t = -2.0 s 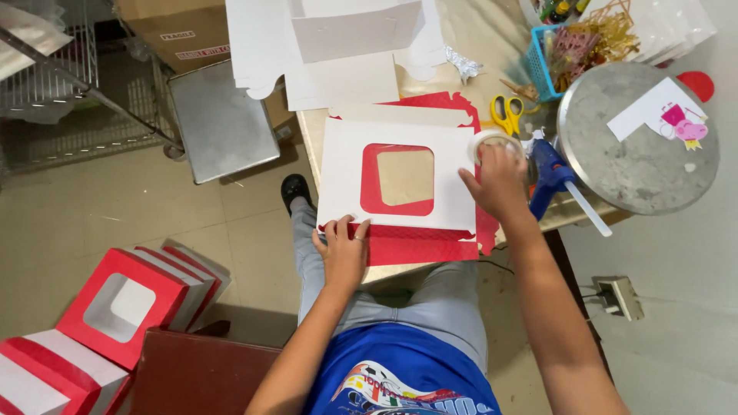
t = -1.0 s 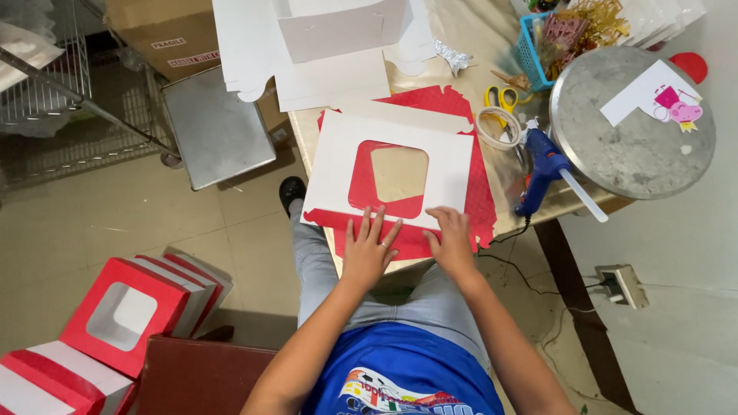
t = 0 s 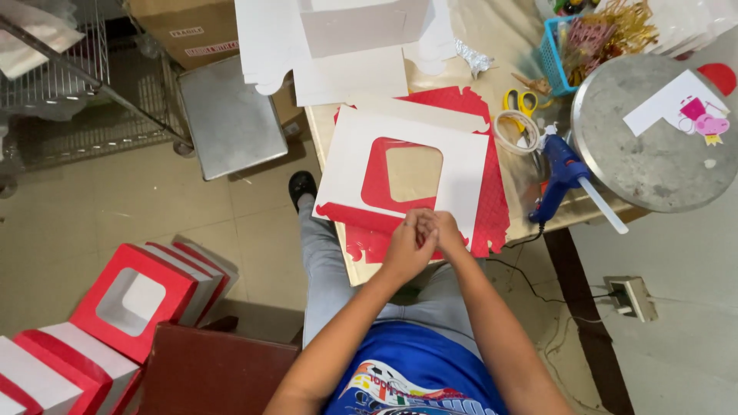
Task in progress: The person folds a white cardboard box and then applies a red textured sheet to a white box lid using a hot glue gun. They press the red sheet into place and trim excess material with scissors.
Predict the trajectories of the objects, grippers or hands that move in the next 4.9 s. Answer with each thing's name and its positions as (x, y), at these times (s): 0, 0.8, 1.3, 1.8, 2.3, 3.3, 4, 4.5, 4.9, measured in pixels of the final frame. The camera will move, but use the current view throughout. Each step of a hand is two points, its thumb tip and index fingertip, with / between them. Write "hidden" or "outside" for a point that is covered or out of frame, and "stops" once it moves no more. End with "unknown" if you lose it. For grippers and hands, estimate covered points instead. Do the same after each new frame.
white and red cardboard box lid with window: (401, 176) (411, 189) (412, 183) (412, 181) (407, 183) (406, 184) (407, 180) (413, 183) (410, 176)
left hand: (435, 231)/(435, 220) (418, 214)/(418, 226) (413, 264)/(412, 236) (415, 259)/(422, 237) (422, 247)/(410, 229) (431, 249)/(421, 245) (430, 242)/(426, 231) (403, 237)/(387, 226) (406, 237)/(390, 226)
right hand: (424, 211)/(420, 224) (451, 229)/(448, 249) (445, 238)/(450, 246) (435, 247)/(455, 240) (443, 255)/(459, 244) (443, 242)/(445, 242) (453, 241)/(453, 237) (444, 244)/(454, 239) (413, 234)/(425, 230)

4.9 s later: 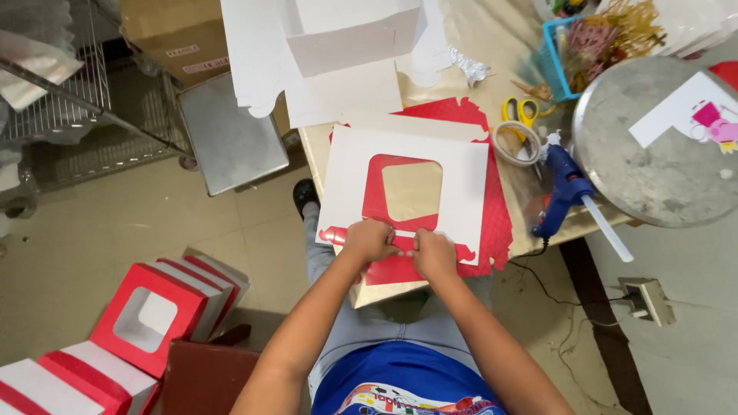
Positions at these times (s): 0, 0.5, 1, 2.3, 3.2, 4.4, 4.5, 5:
white and red cardboard box lid with window: (402, 194) (401, 194) (401, 190) (411, 206) (414, 206) stops
left hand: (400, 257)/(383, 246) (397, 255)/(384, 243) (380, 249)/(375, 239) (395, 268)/(378, 263) (383, 256)/(362, 259) (377, 270)/(357, 265) (375, 269)/(356, 272) (375, 268)/(361, 266)
right hand: (407, 253)/(419, 249) (404, 251)/(416, 247) (397, 248)/(410, 240) (402, 271)/(424, 258) (390, 262)/(412, 254) (385, 272)/(405, 263) (385, 268)/(401, 254) (388, 265)/(390, 262)

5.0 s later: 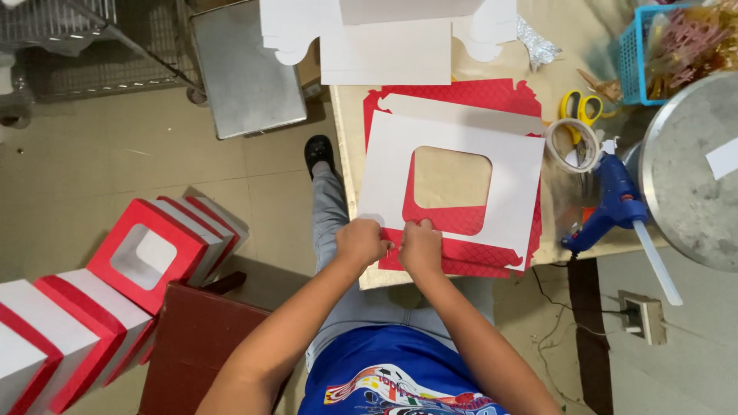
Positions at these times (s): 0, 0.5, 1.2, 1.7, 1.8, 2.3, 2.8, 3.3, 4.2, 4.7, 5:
white and red cardboard box lid with window: (447, 190) (447, 190) (445, 191) (447, 195) (448, 195) (443, 207) (441, 205) (444, 197) (416, 192) (382, 213) (388, 206)
left hand: (391, 247)/(376, 242) (383, 246)/(366, 237) (375, 243)/(357, 243) (336, 246)/(330, 260) (321, 250)/(322, 262) (390, 284)/(399, 259) (388, 293)/(406, 266) (385, 300)/(404, 265) (432, 264)/(430, 242) (433, 274)/(437, 245) (425, 273)/(436, 243)
right hand: (404, 245)/(406, 242) (392, 246)/(406, 237) (391, 245)/(404, 237) (448, 245)/(455, 232) (460, 259)/(473, 234) (443, 309)/(453, 279) (440, 312)/(448, 281) (435, 317)/(445, 278) (464, 306)/(471, 290) (479, 263)/(489, 245) (452, 257)/(462, 231)

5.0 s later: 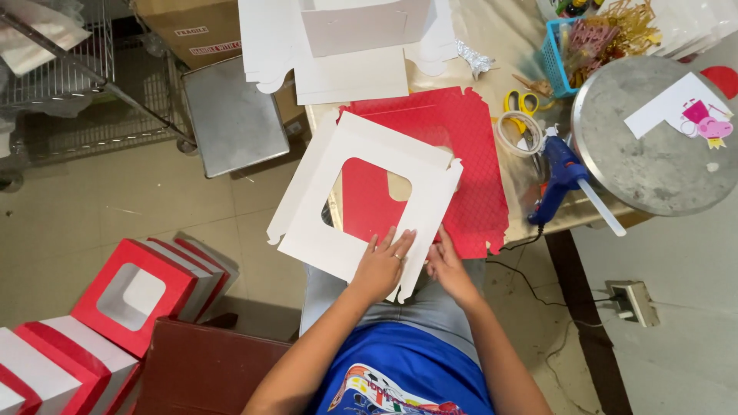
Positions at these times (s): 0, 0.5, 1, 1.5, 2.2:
left hand: (405, 261)/(413, 232) (385, 252)/(395, 223) (402, 279)/(405, 243) (418, 261)/(415, 237) (419, 241)/(422, 217)
right hand: (431, 247)/(438, 224) (399, 245)/(412, 214) (412, 251)/(419, 211) (423, 257)/(422, 243) (436, 223)/(426, 192)

